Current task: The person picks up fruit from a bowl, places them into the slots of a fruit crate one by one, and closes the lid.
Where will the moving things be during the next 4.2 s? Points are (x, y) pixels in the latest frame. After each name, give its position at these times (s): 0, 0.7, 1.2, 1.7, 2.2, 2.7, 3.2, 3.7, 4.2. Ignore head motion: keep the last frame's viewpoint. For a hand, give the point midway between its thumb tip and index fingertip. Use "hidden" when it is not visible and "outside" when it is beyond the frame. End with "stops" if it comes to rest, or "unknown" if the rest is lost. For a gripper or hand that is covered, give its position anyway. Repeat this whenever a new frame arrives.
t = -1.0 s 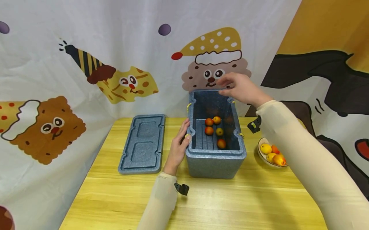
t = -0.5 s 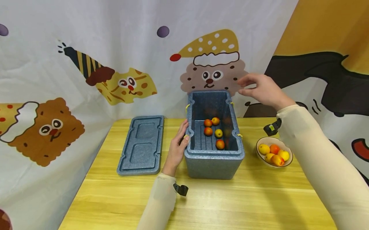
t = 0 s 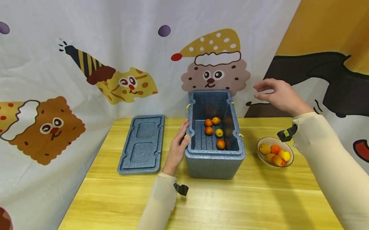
right hand: (256, 91) (270, 106) (273, 126) (272, 138) (275, 148) (277, 156) (275, 156) (275, 155) (278, 155)

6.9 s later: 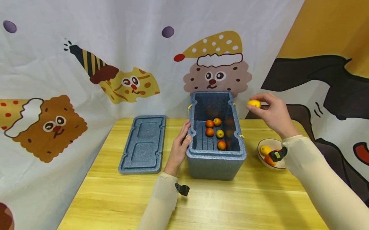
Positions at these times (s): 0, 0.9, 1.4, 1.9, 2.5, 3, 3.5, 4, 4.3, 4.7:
small yellow fruit: (254, 104) (229, 94) (214, 98) (207, 100) (203, 125) stops
right hand: (251, 103) (225, 94) (211, 101) (204, 102) (201, 97) (205, 99) (211, 98) (233, 96) (253, 101) (271, 116)

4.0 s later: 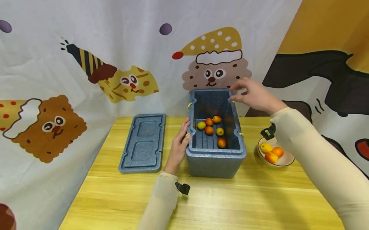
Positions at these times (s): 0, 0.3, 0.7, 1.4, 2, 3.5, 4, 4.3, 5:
red-orange fruit: (271, 157) (271, 157) (271, 157) (271, 157) (273, 156) (274, 156) (275, 153) (278, 140) (269, 101)
right hand: (232, 94) (253, 99) (271, 114) (269, 146) (269, 157) (270, 158) (271, 153) (275, 140) (267, 100)

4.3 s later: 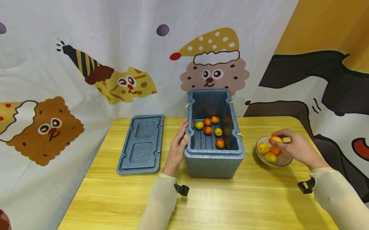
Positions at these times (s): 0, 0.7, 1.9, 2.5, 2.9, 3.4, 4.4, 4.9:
red-orange fruit: (276, 141) (267, 101) (214, 92) (208, 102) (205, 106) (201, 133) stops
right hand: (273, 140) (265, 100) (212, 90) (206, 101) (202, 105) (200, 102) (211, 104) (232, 98)

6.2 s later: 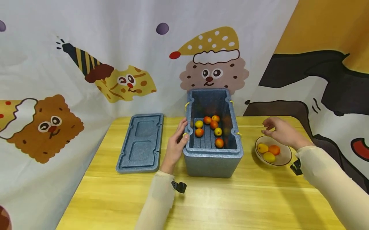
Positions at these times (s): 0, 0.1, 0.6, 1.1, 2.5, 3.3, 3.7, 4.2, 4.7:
small yellow fruit: (262, 148) (262, 148) (262, 148) (262, 149) (263, 149) (268, 136) (268, 121) (254, 102) (226, 98)
right hand: (264, 129) (265, 132) (264, 145) (261, 149) (262, 151) (266, 136) (267, 121) (251, 102) (222, 99)

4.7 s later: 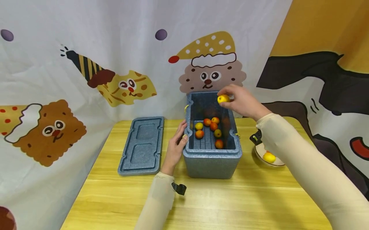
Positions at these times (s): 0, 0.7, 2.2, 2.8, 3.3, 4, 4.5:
small yellow fruit: (223, 100) (210, 111) hidden (210, 149) stops
right hand: (220, 100) (208, 113) (211, 112) (228, 102) (250, 111) (270, 139) (271, 152)

